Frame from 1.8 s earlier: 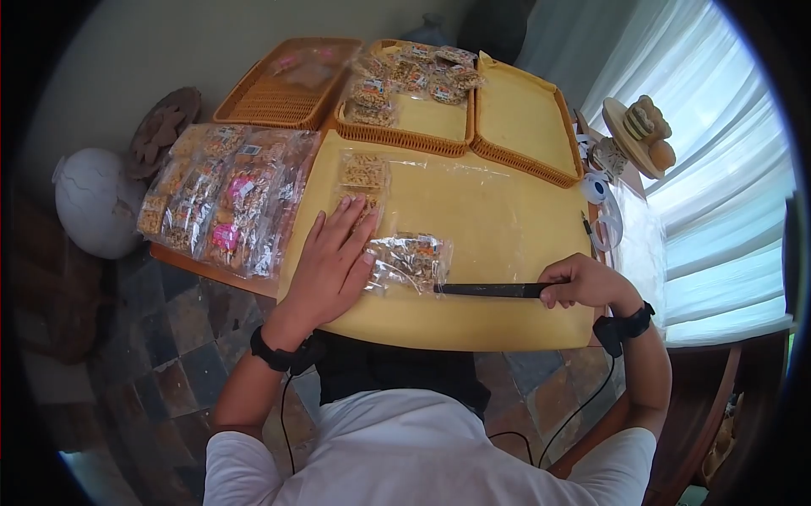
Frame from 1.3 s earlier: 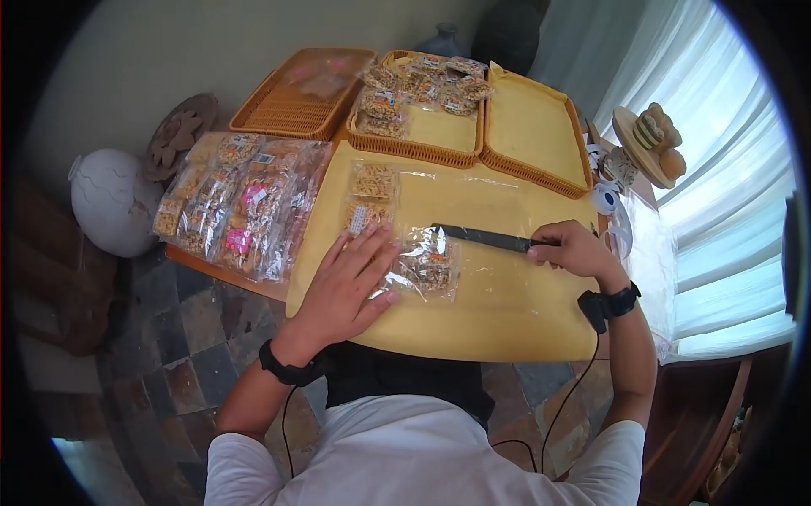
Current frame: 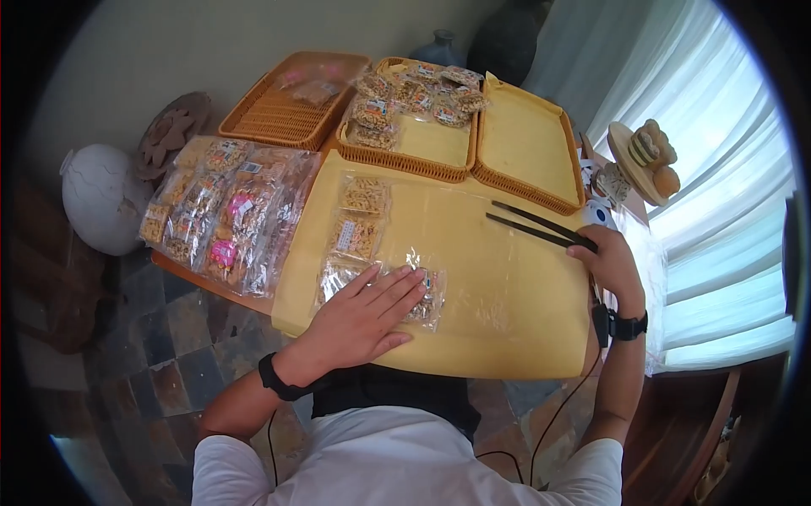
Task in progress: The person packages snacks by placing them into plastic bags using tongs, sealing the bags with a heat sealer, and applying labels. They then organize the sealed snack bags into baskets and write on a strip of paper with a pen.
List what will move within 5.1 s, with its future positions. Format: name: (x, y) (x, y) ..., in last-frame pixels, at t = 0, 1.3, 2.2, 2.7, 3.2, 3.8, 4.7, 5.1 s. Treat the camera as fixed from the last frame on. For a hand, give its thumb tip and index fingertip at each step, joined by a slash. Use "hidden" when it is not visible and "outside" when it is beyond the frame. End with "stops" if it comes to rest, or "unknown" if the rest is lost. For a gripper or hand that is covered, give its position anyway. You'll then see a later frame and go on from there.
black tongs: (547, 229) (429, 130) (595, 295) (566, 302) (516, 264) (493, 272) (502, 278) (512, 261)
nut snack packet with orange label: (371, 114) (355, 112) (552, 245) (516, 260) (447, 231) (404, 243) (428, 245) (417, 253)
left hand: (407, 337)/(421, 285) (338, 280)/(338, 233) (359, 292)/(352, 238) unknown
right hand: (574, 250)/(582, 239) (436, 127)/(441, 145) (606, 305)/(603, 318) (579, 310)/(577, 325) (531, 270)/(532, 288) (514, 276)/(519, 296) (523, 281)/(526, 299) (533, 267)/(538, 284)

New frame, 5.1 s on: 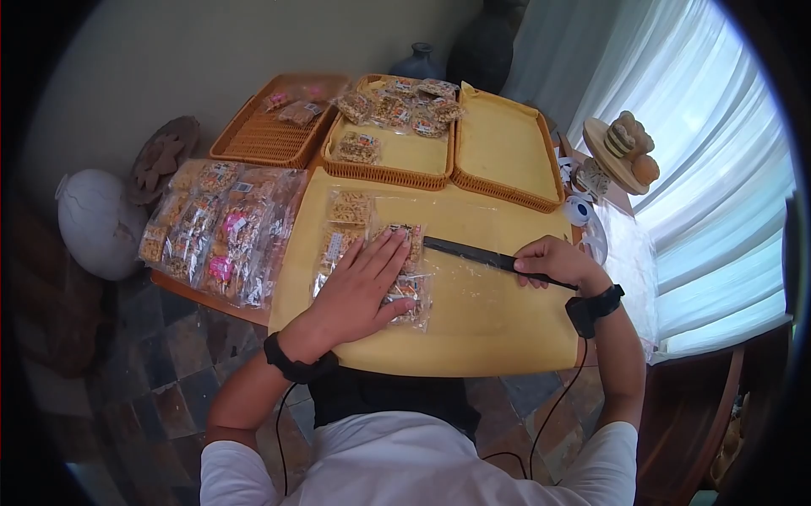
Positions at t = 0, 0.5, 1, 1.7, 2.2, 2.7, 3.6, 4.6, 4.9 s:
black tongs: (494, 259) (469, 228) (459, 248) (459, 229) (583, 210) (445, 150) (527, 210) (543, 354) (528, 342)
clear plastic bag: (411, 262) (411, 262) (404, 278) stops
nut snack packet with orange label: (357, 147) (357, 147) (357, 147) (357, 147) (357, 147) (357, 147) (474, 173) (497, 327) (486, 307)
left hand: (411, 303)/(404, 244) (407, 310)/(404, 254) (398, 321)/(400, 260) (403, 316)/(398, 256) stops
right hand: (515, 263)/(521, 280) (496, 247)/(500, 245) (487, 269)/(484, 248) (492, 251)/(490, 232) (597, 243)/(589, 234) (458, 150)/(470, 167) (544, 225)/(546, 238) (565, 366)/(564, 372) (551, 356)/(546, 363)

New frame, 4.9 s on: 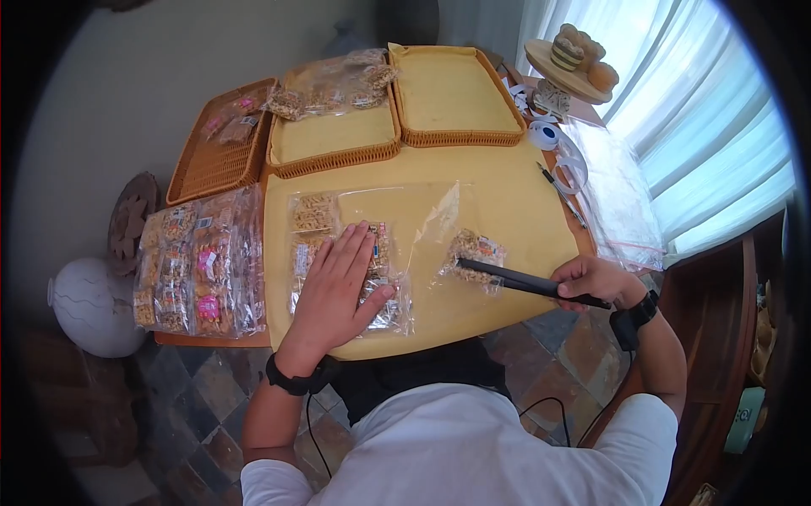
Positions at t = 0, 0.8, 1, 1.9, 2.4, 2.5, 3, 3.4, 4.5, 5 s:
black tongs: (530, 283) (550, 280) (556, 292) (483, 252) (440, 197) (455, 197) (460, 200) (443, 198) (460, 198) (447, 209)
nut snack packet with orange label: (475, 259) (489, 262) (493, 278) (406, 236) (357, 205) (356, 204) (371, 201) (355, 200) (362, 204) (362, 204)
left hand: (390, 289)/(369, 235) (391, 289)/(369, 235) (391, 288)/(368, 234) (390, 293)/(363, 228) (398, 303)/(375, 236) (398, 302)/(373, 235) (388, 294)/(366, 228) (386, 293)/(364, 229) (402, 318)/(380, 243) (401, 316)/(375, 239)
right hand: (557, 291)/(554, 300) (574, 290)/(571, 295) (579, 298)/(578, 304) (508, 256)/(512, 266) (462, 203)/(473, 215) (484, 199)/(491, 209) (498, 204)/(501, 200) (482, 209)/(483, 198) (500, 206)/(498, 189) (471, 218)/(468, 201)

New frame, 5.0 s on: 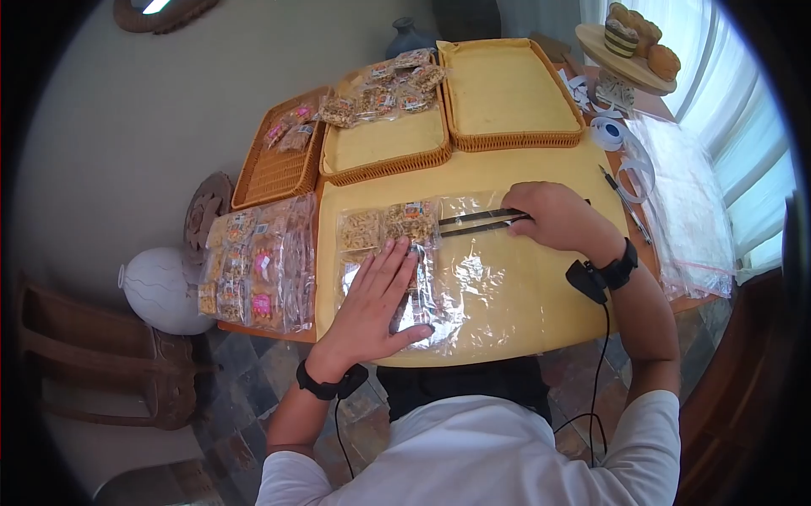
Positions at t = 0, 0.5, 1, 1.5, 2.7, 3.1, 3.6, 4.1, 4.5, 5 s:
black tongs: (492, 221) (477, 225) (494, 228) (518, 209) (568, 185) (401, 100) (300, 140) (311, 140) (315, 141) (339, 136)
clear plastic bag: (438, 277) (414, 280) (412, 276) (410, 256) stops
left hand: (432, 331)/(412, 252) (427, 313)/(404, 247) (431, 315)/(405, 249) (438, 318)/(410, 247) (434, 255)/(425, 208) (401, 218)/(397, 183) (404, 221)/(400, 187) (408, 226)/(403, 191) (409, 230)/(406, 194) (408, 233)/(405, 197)
right hand: (517, 232)/(515, 212) (508, 233)/(497, 211) (527, 239)/(516, 218) (558, 222)/(553, 203) (610, 201)/(612, 198) (410, 81)/(433, 115) (291, 135)/(310, 140) (303, 140)/(314, 146) (314, 143)/(323, 149) (349, 137)/(359, 147)

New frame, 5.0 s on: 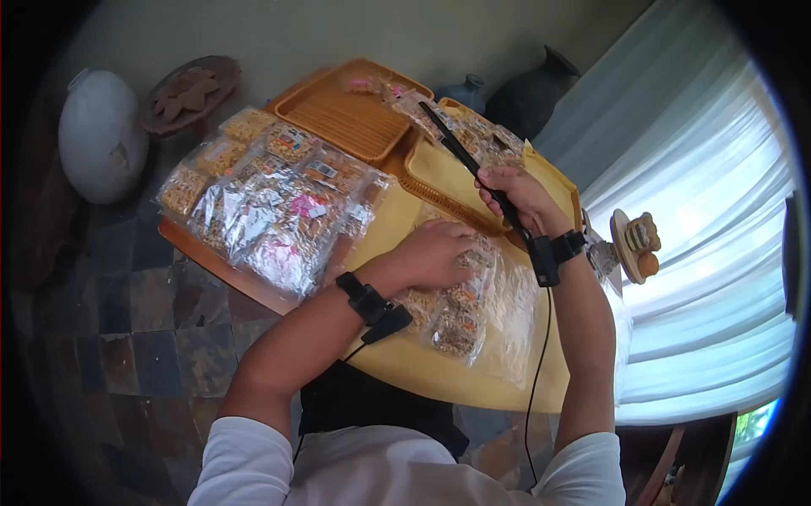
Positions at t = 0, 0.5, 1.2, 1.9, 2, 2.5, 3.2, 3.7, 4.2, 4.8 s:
black tongs: (471, 166) (581, 353) (554, 373) (539, 371) (543, 372) (552, 371) (576, 378) (576, 255) (405, 134) (389, 120)
brown snack packet with barcode: (418, 109) (569, 310) (537, 336) (507, 345) (508, 346) (508, 341) (503, 352) stops
right hand: (480, 175)/(480, 189) (586, 366)/(584, 377) (562, 385)/(562, 395) (552, 379)/(549, 384) (557, 382)/(553, 386) (563, 381)/(560, 389) (590, 387)/(586, 393) (591, 268)/(578, 283) (402, 114)/(392, 137) (389, 102)/(385, 110)

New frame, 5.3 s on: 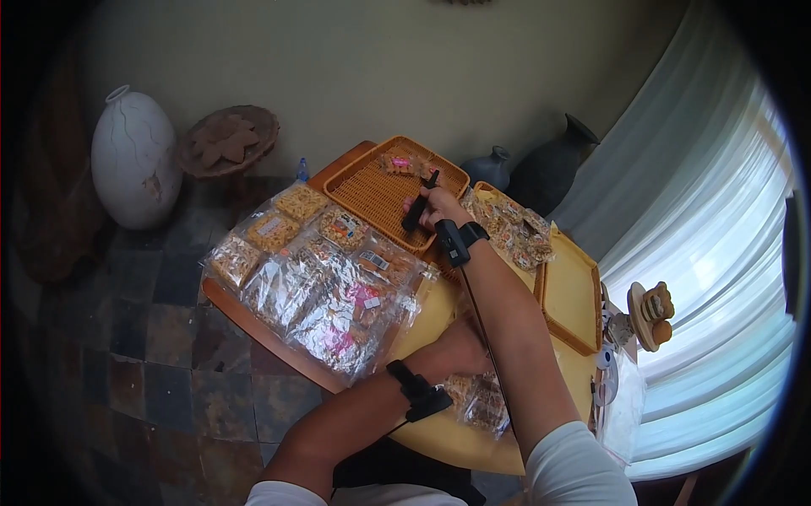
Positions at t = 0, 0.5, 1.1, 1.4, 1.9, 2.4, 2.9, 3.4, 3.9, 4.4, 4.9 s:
black tongs: (419, 202) (429, 200) (586, 387) (585, 432) (571, 446) (566, 418) (568, 414) (573, 405) (625, 316) (455, 178) (438, 179)
snack packet with pink label: (430, 173) (424, 166) (582, 325) (587, 386) (566, 405) (542, 386) (538, 389) (536, 389) (536, 389) (536, 389) hidden
left hand: (503, 360)/(512, 328) (497, 361)/(508, 331) (501, 364)/(510, 334) (499, 360)/(510, 335) (498, 357)/(509, 333) (502, 359)/(511, 334) (504, 361)/(512, 334) (535, 400)/(547, 373) (522, 402)/(535, 380) stops
right hand: (421, 187)/(417, 191) (427, 190)/(423, 194) (586, 395)/(582, 404) (582, 443)/(578, 452) (571, 459)/(566, 467) (571, 429)/(566, 435) (578, 424)/(570, 430) (588, 421)/(582, 425) (634, 330)/(628, 342) (463, 181)/(472, 196) (440, 173)/(447, 188)

